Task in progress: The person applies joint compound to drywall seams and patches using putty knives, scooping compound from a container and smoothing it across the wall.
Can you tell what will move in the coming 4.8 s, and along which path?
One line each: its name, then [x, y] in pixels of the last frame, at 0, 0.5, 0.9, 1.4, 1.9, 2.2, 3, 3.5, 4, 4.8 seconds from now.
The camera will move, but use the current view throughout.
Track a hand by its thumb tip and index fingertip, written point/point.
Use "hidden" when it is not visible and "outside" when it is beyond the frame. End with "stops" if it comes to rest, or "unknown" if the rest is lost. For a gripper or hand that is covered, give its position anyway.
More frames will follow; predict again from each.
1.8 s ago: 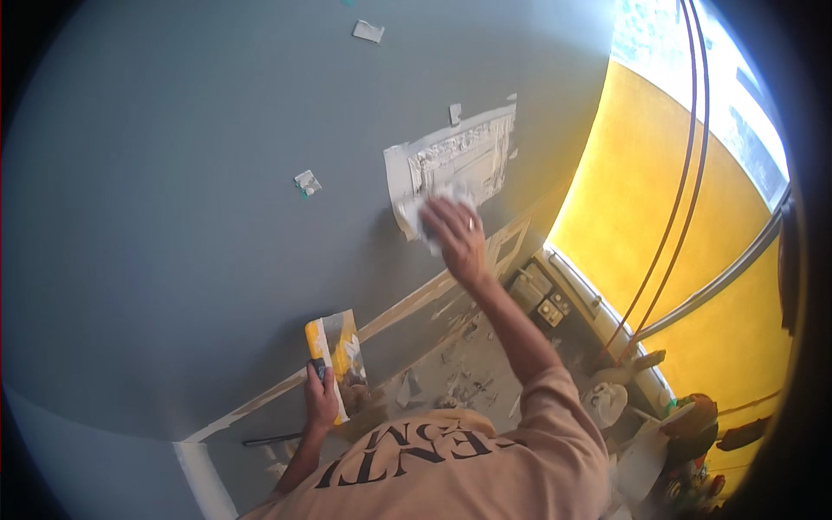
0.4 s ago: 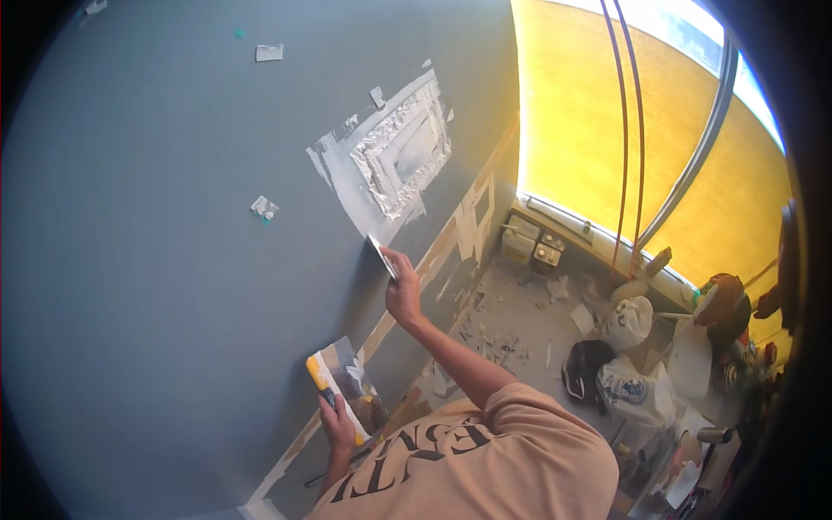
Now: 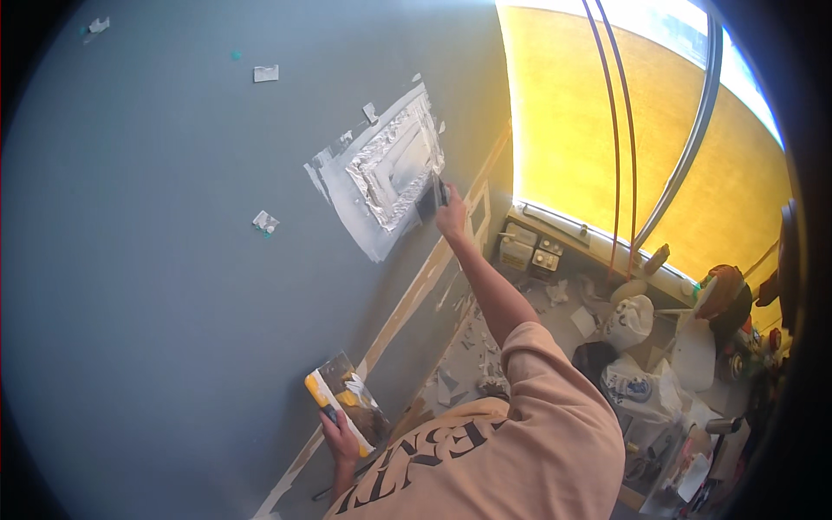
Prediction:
wide taping knife with yellow and black handle: [347, 402] [355, 386] [407, 326] [399, 270] [439, 273] [370, 346] [356, 423] [367, 406] [415, 316] [396, 315]
small flat metal scraper blade: [435, 194] [393, 261] [448, 342] [527, 287] [478, 277] [456, 170] [452, 162] [386, 273] [461, 310] [478, 192]
left hand: [338, 413]/[325, 405] [348, 393]/[336, 383] [393, 323]/[404, 311] [389, 279]/[380, 263] [429, 287]/[417, 274] [369, 353]/[351, 346] [350, 426]/[336, 423] [363, 410]/[349, 406] [398, 318]/[402, 306] [393, 321]/[378, 314]
right hand: [445, 212]/[441, 187] [399, 282]/[388, 256] [461, 363]/[430, 367] [524, 302]/[525, 282] [482, 278]/[479, 262] [464, 182]/[460, 168] [461, 179]/[458, 160] [400, 291]/[385, 268] [476, 328]/[451, 325] [480, 206]/[475, 190]

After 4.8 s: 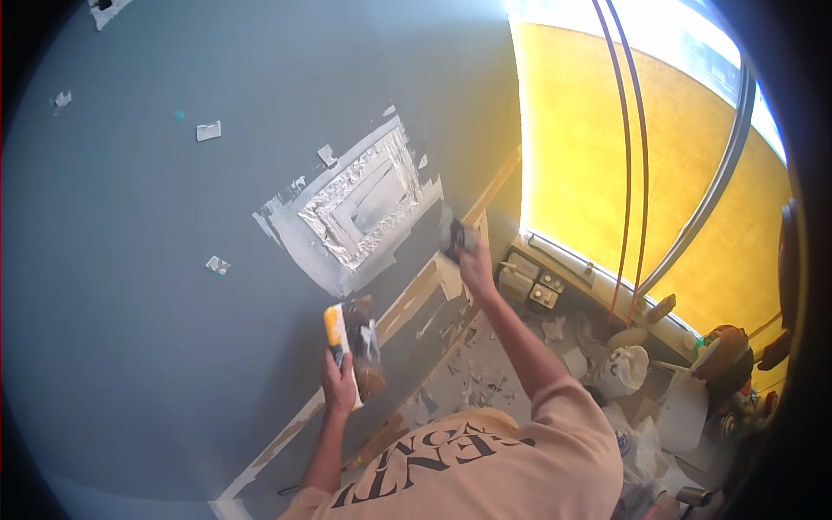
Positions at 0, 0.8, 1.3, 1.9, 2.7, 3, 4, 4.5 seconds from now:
wide taping knife with yellow and black handle: [354, 350] [344, 477] [343, 476] [400, 481] [615, 517] outside outside outside
small flat metal scraper blade: [456, 235] [436, 170] [475, 253] outside outside outside outside outside
left hand: [349, 356]/[337, 346] [339, 481]/[329, 481] [342, 477]/[329, 476] [394, 492]/[394, 483] [622, 513]/[620, 507] outside outside outside
right hand: [456, 251]/[453, 232] [442, 186]/[425, 175] [494, 271]/[485, 256] outside outside outside outside outside

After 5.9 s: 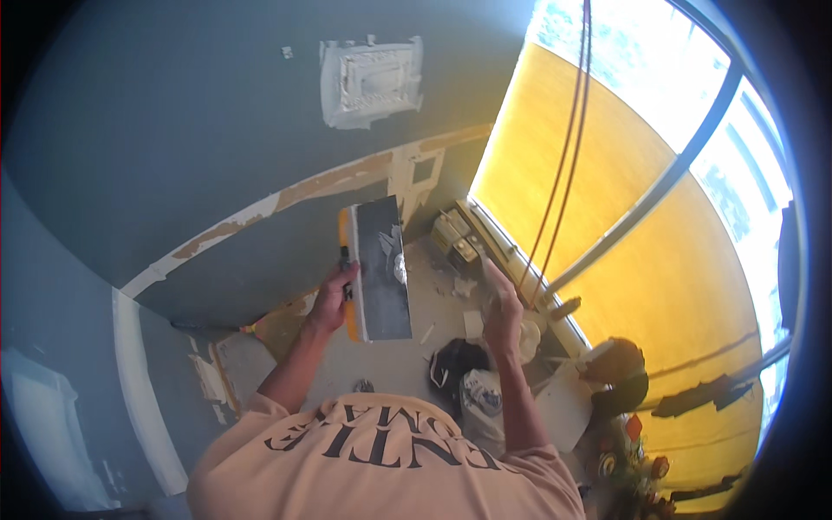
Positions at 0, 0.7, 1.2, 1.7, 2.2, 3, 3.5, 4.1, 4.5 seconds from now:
wide taping knife with yellow and black handle: [376, 270] [310, 242] [331, 219] [336, 205] [347, 199] [301, 161] [310, 153] [289, 154] [247, 175]
small flat metal scraper blade: [485, 257] [434, 123] [386, 31] [393, 32] [406, 57] [362, 178] [351, 175] [372, 123] [429, 56]
left hand: [355, 262]/[362, 261] [288, 241]/[296, 241] [314, 221]/[317, 218] [320, 205]/[322, 203] [330, 202]/[331, 200] [298, 168]/[288, 166] [303, 159]/[293, 153] [273, 152]/[268, 153] [227, 171]/[227, 173]
right hand: [492, 304]/[485, 272] [437, 119]/[437, 110] [393, 31]/[386, 20] [400, 31]/[393, 21] [406, 59]/[402, 54] [364, 170]/[359, 169] [356, 164]/[348, 164] [380, 117]/[374, 117] [428, 62]/[433, 55]

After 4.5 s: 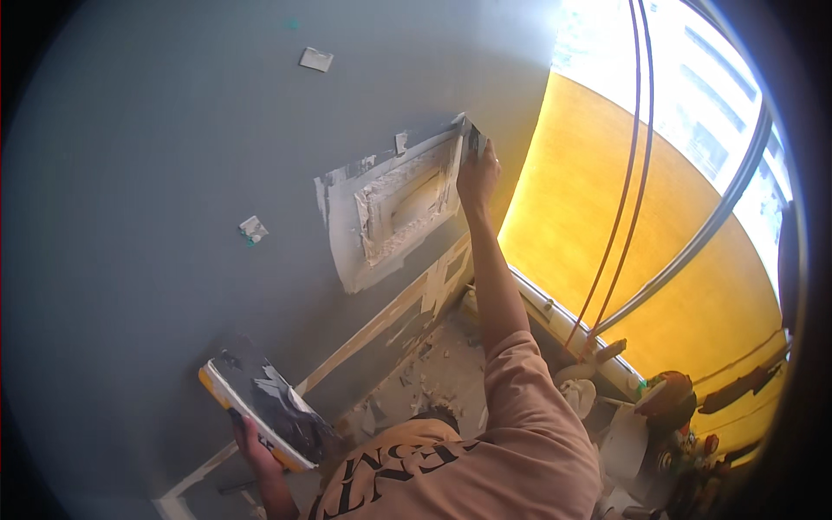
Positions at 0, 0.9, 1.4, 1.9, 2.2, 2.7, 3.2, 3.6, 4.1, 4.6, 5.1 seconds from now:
wide taping knife with yellow and black handle: [268, 404] [260, 406] [251, 407] [250, 406] [251, 405] [253, 401] [253, 404] [257, 403] [266, 401] [272, 401] [309, 377]
small flat metal scraper blade: [473, 140] [407, 186] [421, 176] [388, 189] [397, 173] [366, 220] [365, 182] [382, 268] [359, 189] [387, 302] [462, 233]
left hand: [242, 418]/[236, 399] [235, 413]/[236, 390] [224, 417]/[227, 395] [226, 416]/[227, 394] [227, 416]/[227, 392] [227, 412]/[229, 388] [228, 412]/[228, 391] [229, 413]/[231, 392] [240, 414]/[238, 390] [246, 408]/[248, 387] [285, 384]/[284, 363]
right hand: [474, 152]/[478, 138] [416, 197]/[418, 177] [422, 194]/[424, 170] [402, 208]/[399, 183] [408, 195]/[408, 167] [375, 232]/[364, 199] [371, 203]/[351, 182] [376, 288]/[361, 271] [354, 221]/[341, 197] [385, 319]/[374, 304] [465, 247]/[467, 226]

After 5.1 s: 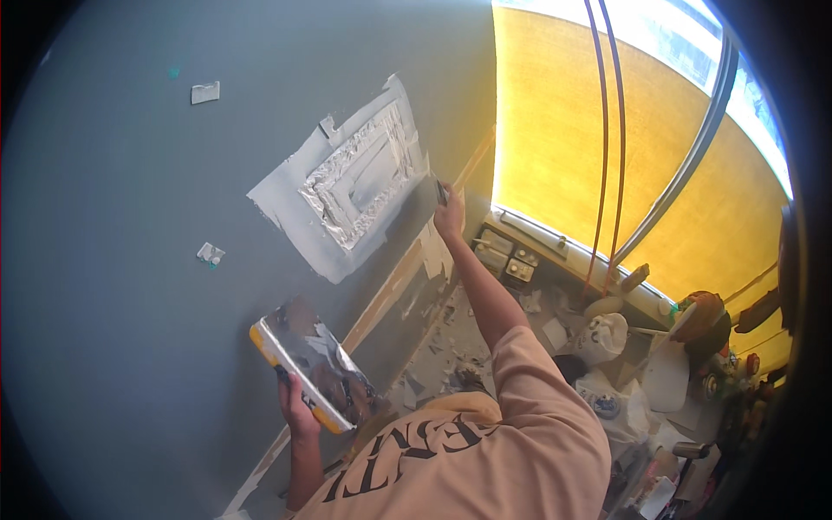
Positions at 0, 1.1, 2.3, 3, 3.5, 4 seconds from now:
wide taping knife with yellow and black handle: [312, 365] [289, 403] hidden [305, 396] [306, 393] [314, 380]
small flat metal scraper blade: [438, 191] [355, 269] [409, 231] [413, 205] [433, 233] [439, 162]
left hand: [290, 376]/[289, 357] [268, 411]/[267, 393] unknown
right hand: [445, 204]/[440, 183] [365, 288]/[356, 264] [412, 226]/[411, 218] [418, 193]/[417, 189] [440, 226]/[439, 217] [441, 167]/[444, 158]

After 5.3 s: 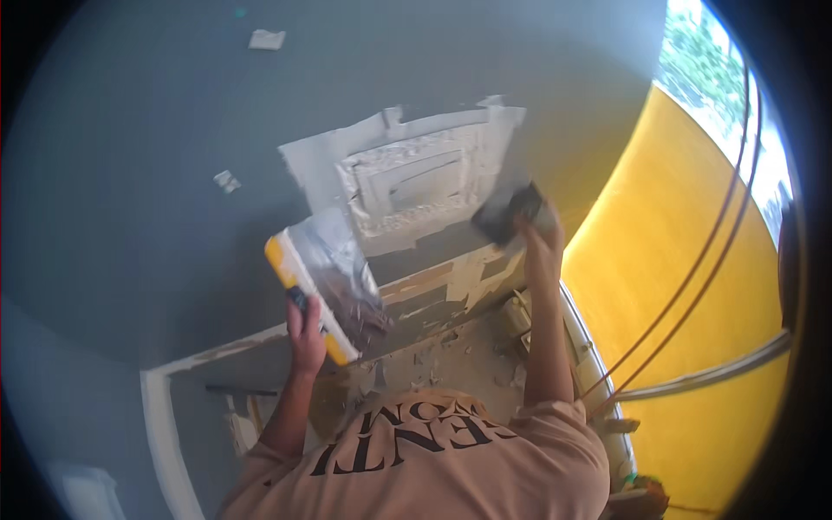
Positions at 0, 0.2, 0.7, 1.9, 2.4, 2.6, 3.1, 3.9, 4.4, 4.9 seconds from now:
wide taping knife with yellow and black handle: [328, 286] [346, 261] [369, 284] [350, 350] [331, 361] [326, 359] [290, 361] [268, 358] stops
small flat metal scraper blade: [510, 213] [416, 315] [511, 210] [513, 111] [485, 236] [502, 205] [408, 250] [499, 238] [462, 233] [390, 258]
left hand: [306, 306]/[301, 289] [338, 280]/[329, 258] [365, 287]/[354, 272] [340, 347]/[332, 340] [320, 358]/[312, 353] [315, 357]/[309, 352] [279, 361]/[280, 356] [258, 357]/[260, 348] [254, 362]/[257, 354] [258, 363]/[263, 359]
right hand: [510, 216]/[511, 196] [430, 313]/[428, 295] [511, 224]/[509, 203] [518, 137]/[503, 109] [491, 249]/[486, 228] [502, 229]/[507, 206] [401, 262]/[414, 240] [500, 237]/[505, 225] [466, 235]/[469, 222] [388, 260]/[402, 239]

